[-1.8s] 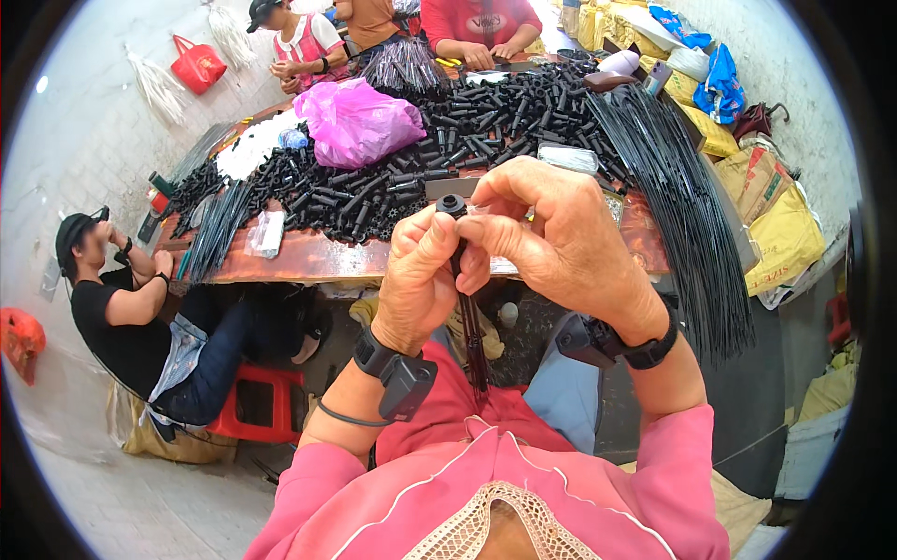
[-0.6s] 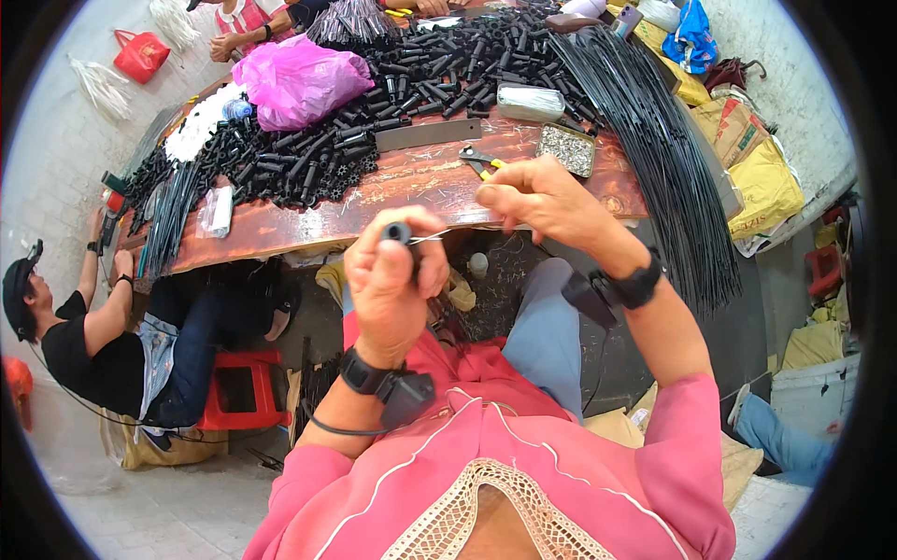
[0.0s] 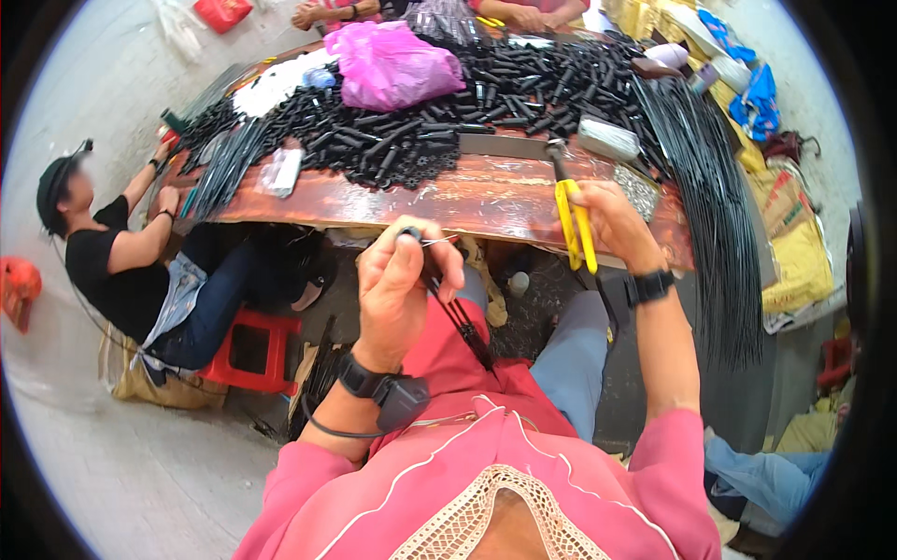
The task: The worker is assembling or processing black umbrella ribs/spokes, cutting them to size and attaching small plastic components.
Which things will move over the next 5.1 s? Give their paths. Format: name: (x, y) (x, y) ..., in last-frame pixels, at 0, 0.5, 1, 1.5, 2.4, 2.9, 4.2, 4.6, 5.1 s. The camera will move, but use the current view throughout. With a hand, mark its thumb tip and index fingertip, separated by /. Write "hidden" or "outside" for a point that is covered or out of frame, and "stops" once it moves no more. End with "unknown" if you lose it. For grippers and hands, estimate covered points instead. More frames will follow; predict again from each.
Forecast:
black umbrella rib bundle with plastic runner: (443, 291) (454, 314) (444, 303) (442, 285) (479, 286) (484, 261) (477, 262) (472, 262) (455, 263)
yellow-handled cutting pliers: (569, 207) (506, 280) (509, 252) (528, 278) (565, 320) (567, 303) (549, 236) (547, 227) (564, 215)
left hand: (395, 237)/(440, 249) (385, 221)/(480, 225) (395, 225)/(473, 226) (488, 296)/(488, 247) (528, 333)/(531, 272) (535, 301)/(530, 219) (423, 160)/(515, 187) (416, 160)/(508, 183) (391, 157)/(489, 174)
right hand: (576, 194)/(558, 197) (521, 296)/(502, 242) (523, 248)/(510, 204) (549, 304)/(524, 241) (588, 383)/(574, 370) (603, 368)/(569, 360) (568, 263)/(566, 182) (566, 232)/(579, 180) (573, 220)/(583, 206)

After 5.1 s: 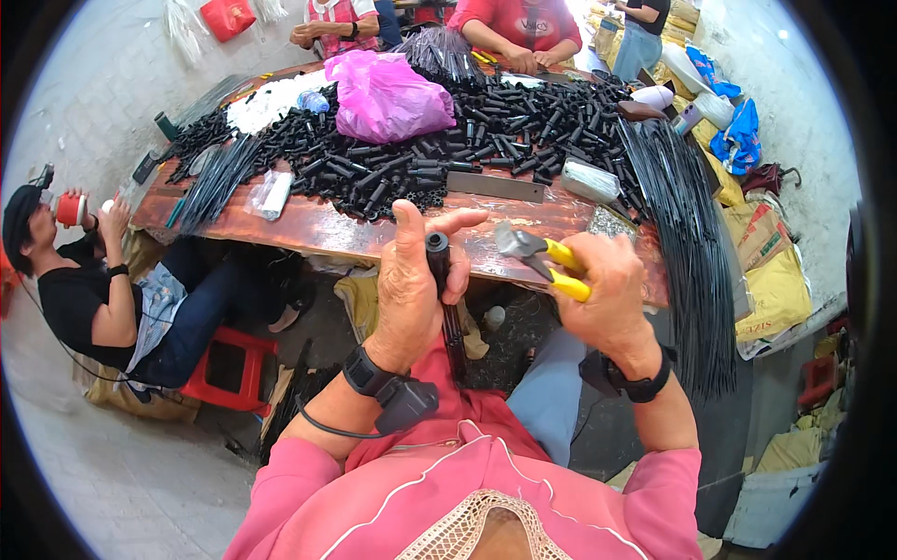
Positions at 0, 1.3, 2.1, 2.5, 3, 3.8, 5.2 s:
black umbrella rib bundle with plastic runner: (448, 305) (476, 309) (482, 307) (479, 308) (478, 312) (479, 309) (443, 343)
yellow-handled cutting pliers: (551, 262) (599, 225) (594, 221) (592, 222) (593, 221) (594, 220) (567, 247)
left hand: (395, 201)/(484, 221) (441, 272)/(477, 280) (460, 267)/(488, 280) (464, 268)/(491, 281) (462, 269)/(489, 282) (465, 267)/(491, 280) (441, 305)/(463, 261)
right hand: (559, 267)/(570, 254) (608, 234)/(611, 232) (602, 231)/(604, 229) (603, 234)/(604, 231) (602, 232)/(605, 229) (601, 229)/(604, 228) (498, 305)/(496, 266)

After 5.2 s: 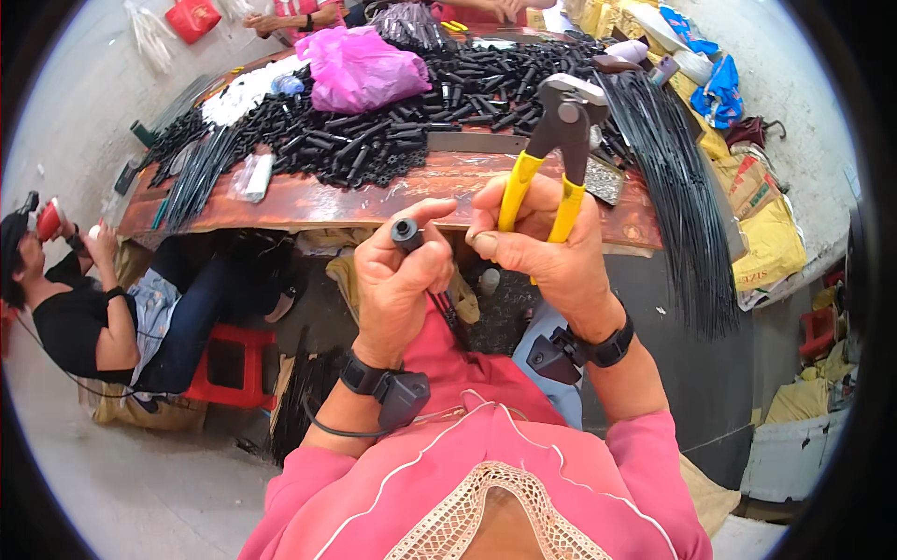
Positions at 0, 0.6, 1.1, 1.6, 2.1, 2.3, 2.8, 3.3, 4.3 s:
black umbrella rib bundle with plastic runner: (436, 287) (448, 272) (449, 274) (439, 276) (447, 266) (450, 266) (447, 265) (448, 262) (442, 275)
yellow-handled cutting pliers: (551, 174) (511, 168) (511, 191) (485, 165) (496, 176) (496, 184) (502, 174) (498, 172) (474, 193)
left hand: (429, 244)/(447, 203) (377, 205)/(446, 178) (392, 203)/(439, 178) (437, 225)/(439, 179) (383, 190)/(439, 169) (388, 190)/(442, 171) (395, 190)/(442, 169) (405, 187)/(441, 169) (405, 221)/(431, 192)
right hand: (488, 239)/(481, 201) (467, 218)/(462, 200) (460, 212)/(452, 186) (449, 235)/(439, 200) (460, 199)/(452, 177) (455, 211)/(447, 187) (453, 205)/(443, 180) (455, 202)/(442, 178) (445, 218)/(437, 194)

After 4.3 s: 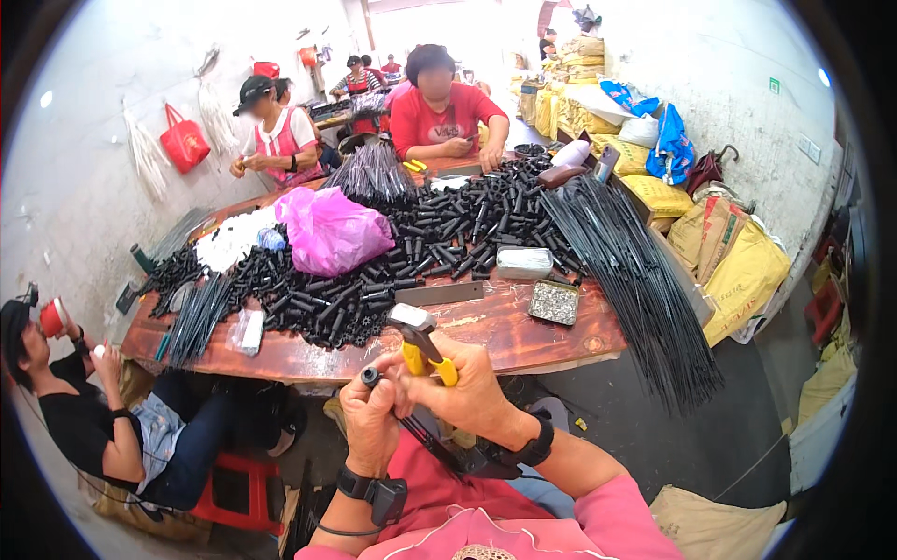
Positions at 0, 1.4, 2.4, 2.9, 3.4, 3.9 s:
yellow-handled cutting pliers: (426, 356) (450, 344) (464, 345) (464, 343) (457, 350) (449, 341)
left hand: (373, 385)/(395, 354) (365, 348)/(405, 328) (371, 350)/(410, 331) (372, 351)/(412, 333) (378, 352)/(420, 326) (376, 352)/(412, 325)
right hand: (405, 379)/(397, 361) (416, 355)/(411, 349) (417, 363)/(414, 346) (418, 363)/(413, 347) (424, 374)/(417, 357) (415, 387)/(408, 365)

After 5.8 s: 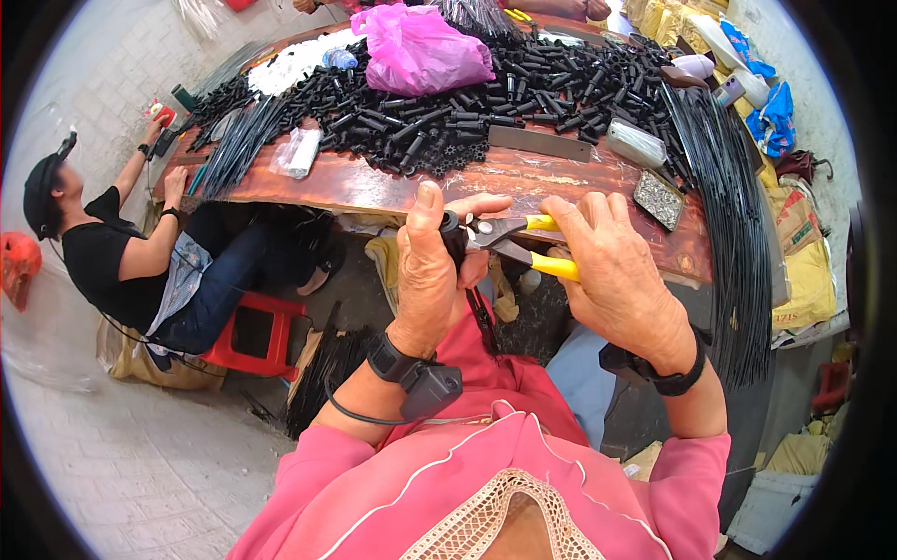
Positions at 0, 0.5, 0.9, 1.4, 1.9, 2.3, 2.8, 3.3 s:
black umbrella rib bundle with plastic runner: (469, 284) (472, 291) (470, 296) (450, 304) (445, 291) (286, 265) hidden hidden
yellow-handled cutting pliers: (535, 242) (543, 242) (538, 249) (525, 259) (506, 236) (609, 205) (597, 198) (595, 204)
left hand: (415, 183)/(502, 206) (420, 190)/(505, 211) (424, 194)/(501, 213) (383, 197)/(484, 218) (377, 188)/(472, 200) (70, 246)/(93, 223) (285, 276)/(294, 284) (379, 352)/(380, 359)
right hand: (573, 262)/(556, 211) (595, 253)/(572, 183) (583, 254)/(572, 207) (550, 282)/(557, 254) (546, 243)/(557, 227) (600, 233)/(627, 219) (598, 201)/(600, 183) (563, 314)/(558, 299)

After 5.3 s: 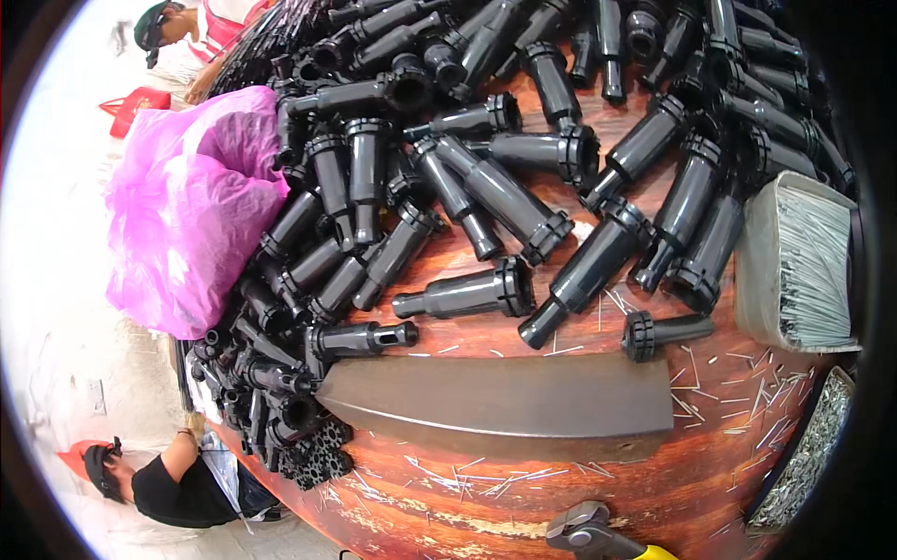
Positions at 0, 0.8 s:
left hand: (426, 470)/(416, 456) (469, 497)/(444, 469)
right hand: (515, 419)/(522, 405) (594, 423)/(605, 405)

